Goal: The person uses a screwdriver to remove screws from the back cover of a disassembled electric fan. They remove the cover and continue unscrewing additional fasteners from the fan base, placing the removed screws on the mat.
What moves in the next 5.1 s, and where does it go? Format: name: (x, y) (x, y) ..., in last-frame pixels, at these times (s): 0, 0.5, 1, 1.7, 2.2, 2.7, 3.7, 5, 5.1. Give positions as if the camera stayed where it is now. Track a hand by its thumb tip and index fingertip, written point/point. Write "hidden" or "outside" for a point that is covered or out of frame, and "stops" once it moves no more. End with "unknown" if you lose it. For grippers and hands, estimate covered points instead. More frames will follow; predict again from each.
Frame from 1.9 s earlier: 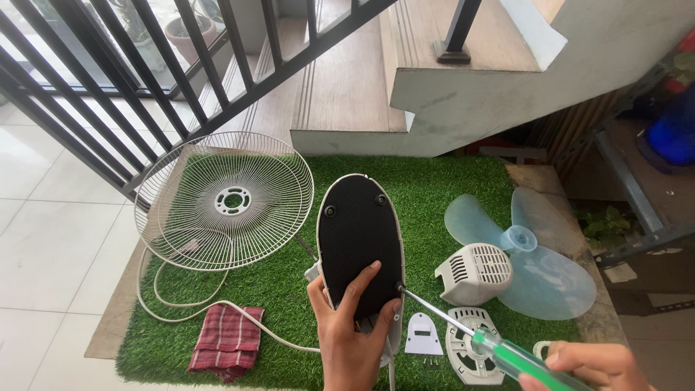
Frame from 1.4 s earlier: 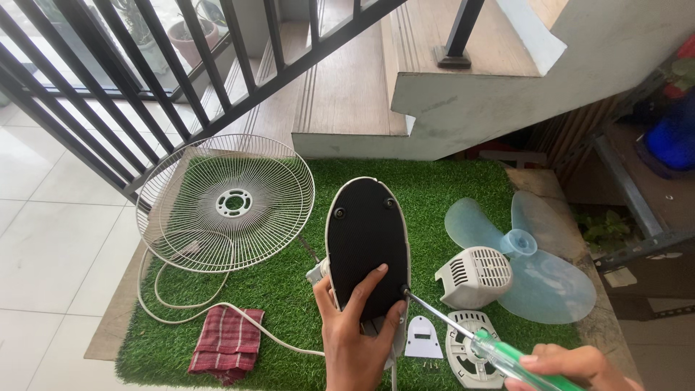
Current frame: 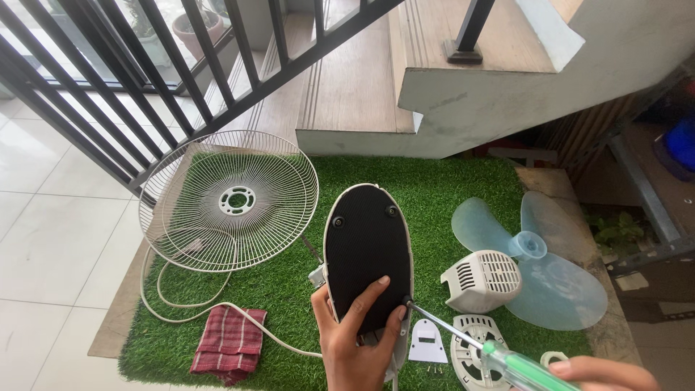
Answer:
white fan stand with black base plate and motor: (368, 258) (382, 254) (378, 249) (377, 254) (371, 254) (373, 257) stops
green-handled screwdriver: (498, 357) (515, 370) (508, 368) (502, 363) (486, 365) (486, 370) (478, 364) (501, 364) (505, 364)
right hand: (582, 378)/(558, 348) outside/(554, 377) (586, 390)/(584, 372) (556, 386)/(561, 378) (558, 381)/(563, 387) outside/(558, 380) outside/(503, 387) (580, 388)/(578, 374) outside/(594, 383)

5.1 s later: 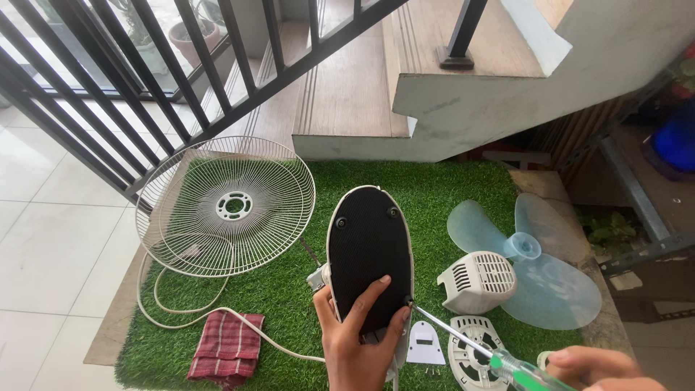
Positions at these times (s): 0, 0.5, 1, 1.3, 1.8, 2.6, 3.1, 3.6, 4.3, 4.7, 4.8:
white fan stand with black base plate and motor: (369, 260) (357, 256) (360, 258) (356, 257) (356, 257) (366, 261) (375, 260) (372, 262) (374, 261) (361, 257) (349, 252)
green-handled screwdriver: (498, 361) (498, 349) (492, 355) (479, 362) (494, 363) (447, 331) (449, 333) (447, 331) (450, 336) (462, 330) (461, 330)
left hand: (404, 318)/(385, 277) (396, 311)/(375, 275) (398, 315)/(379, 280) (395, 314)/(374, 275) (396, 315)/(375, 279) (402, 319)/(382, 283) (408, 320)/(392, 282) (405, 318)/(388, 282) (408, 318)/(390, 281) (400, 311)/(347, 264) (388, 306)/(312, 260)
right hand: outside/(585, 377) outside/(566, 366) outside/(536, 376) outside/(511, 379) (530, 384)/(530, 370) (412, 315)/(423, 298) (416, 314)/(420, 302) (414, 309)/(423, 304) (421, 318)/(424, 301) stops

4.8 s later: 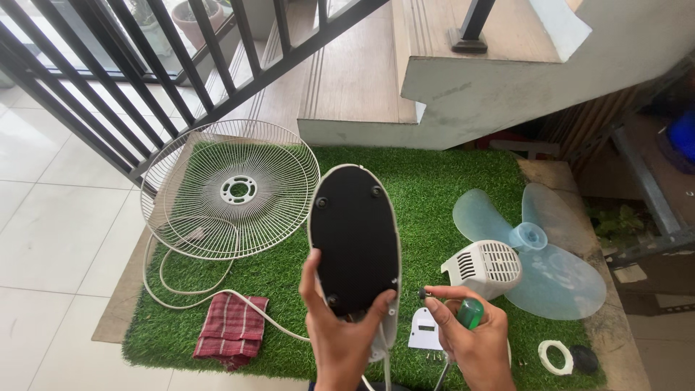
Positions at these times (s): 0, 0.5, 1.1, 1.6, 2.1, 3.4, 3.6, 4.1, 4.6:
white fan stand with black base plate and motor: (354, 240) (281, 226) (287, 224) (269, 273) (264, 298) stops
green-handled screwdriver: (466, 320) (452, 323) (465, 332) (457, 334) (448, 338) (456, 360) (459, 368) (462, 374) (467, 370)
small black rubber foot: (424, 294) (412, 301) (424, 311) (417, 313) (410, 319) (413, 354) (408, 351) (407, 347) (385, 334)
small metal screw: (424, 294) (412, 301) hidden hidden hidden (414, 354) (408, 351) (417, 352) (425, 347)
left hand: (393, 295)/(316, 248) (302, 258)/(267, 231) (289, 236)/(276, 222) (253, 279)/(249, 263) (246, 311)/(234, 301) (419, 366)/(408, 343) (418, 362)/(406, 343) (410, 358)/(405, 341) (372, 328)/(395, 329)
right hand: (429, 304)/(426, 293) (418, 308)/(412, 299) (432, 317)/(427, 309) (425, 321)/(418, 313) (419, 326)/(412, 321) (428, 353)/(419, 350) (422, 359)/(418, 350) (423, 362)/(423, 354) (430, 359)/(430, 352)

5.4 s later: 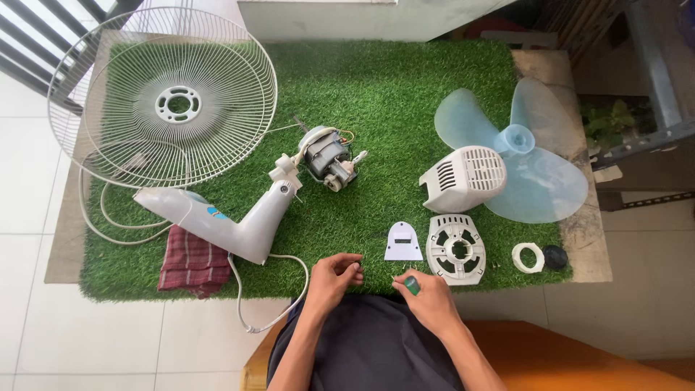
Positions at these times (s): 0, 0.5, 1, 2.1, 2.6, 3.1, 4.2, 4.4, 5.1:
green-handled screwdriver: (412, 286) (374, 272) (376, 272) (378, 273) (379, 273) (381, 274) (419, 289) stops
left hand: (356, 263)/(361, 256) (354, 262)/(359, 257) (358, 268)/(359, 256) (359, 269)/(359, 257) (359, 270)/(359, 257) (360, 271)/(361, 259) (212, 245)/(206, 239) (202, 234)/(205, 229) (200, 234)/(186, 220)
right hand: (396, 285)/(397, 280) (363, 269)/(367, 264) (365, 270)/(368, 263) (367, 271)/(372, 267) (366, 271)/(371, 265) (369, 271)/(373, 266) (404, 286)/(400, 279) stops

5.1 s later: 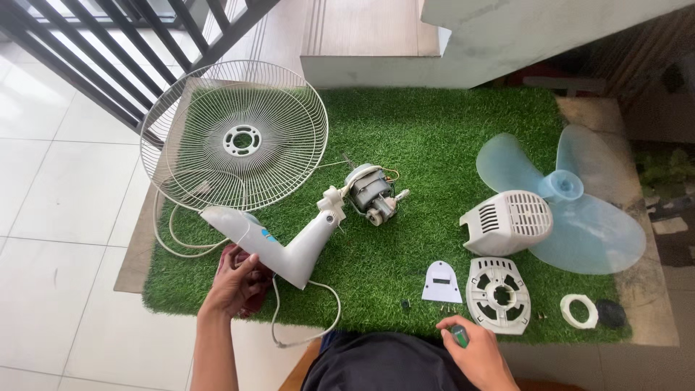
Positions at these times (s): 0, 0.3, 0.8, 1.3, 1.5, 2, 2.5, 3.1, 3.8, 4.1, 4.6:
white fan stand with black base plate and motor: (273, 253) (281, 234) (325, 176) (348, 171) (355, 165) (366, 175) (354, 165) (429, 169) (452, 167) (457, 167) (460, 168)
green-handled screwdriver: (459, 336) (456, 331) (465, 327) (515, 323) (463, 339) (457, 304) (465, 303) (479, 295) (491, 298) (489, 298) (475, 296)
left hand: (255, 253)/(243, 239) (292, 248)/(247, 228) (358, 217)/(288, 186) (380, 205)/(369, 187) (389, 201)/(385, 193) (402, 215)/(381, 211) (386, 207)/(375, 189) (436, 226)/(431, 194) (458, 225)/(447, 182) stops
right hand: (442, 329)/(440, 322) (439, 329)/(437, 322) (443, 321)/(438, 312) (484, 315)/(463, 306) (513, 339)/(486, 330) (477, 321)/(481, 308) (497, 319)/(500, 307) (496, 319)/(507, 308) (510, 323)/(525, 312) (514, 321)/(528, 313) (475, 333)/(488, 323)

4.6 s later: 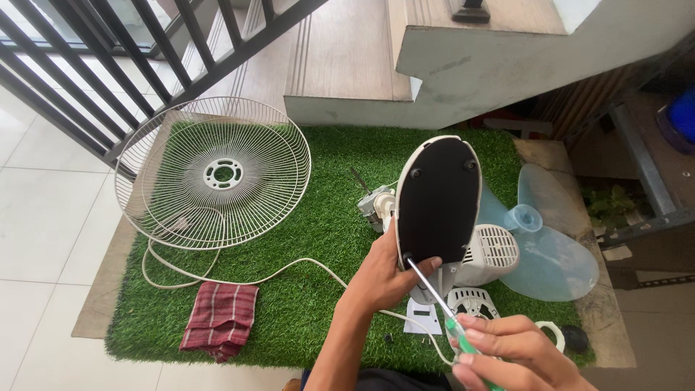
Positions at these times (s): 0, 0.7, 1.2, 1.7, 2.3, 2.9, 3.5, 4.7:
white fan stand with black base plate and motor: (435, 209) (474, 222) (472, 211) (473, 210) (474, 213) (474, 211) (478, 214) (468, 208)
green-handled screwdriver: (456, 328) (539, 330) (521, 330) (521, 327) (526, 332) (532, 333) (537, 332) (542, 326)
left hand: (437, 263)/(427, 223) (474, 275)/(443, 213) (474, 264)/(452, 210) (474, 262)/(455, 208) (475, 265)/(456, 212) (476, 263)/(458, 212) (476, 267)/(459, 212) (472, 260)/(456, 213)
right hand: (459, 365)/(470, 353) (568, 371)/(560, 340) (537, 371)/(540, 348) (544, 373)/(543, 346) (545, 371)/(553, 349) (551, 355)/(559, 331) (556, 352)/(565, 326) (554, 355)/(565, 333)

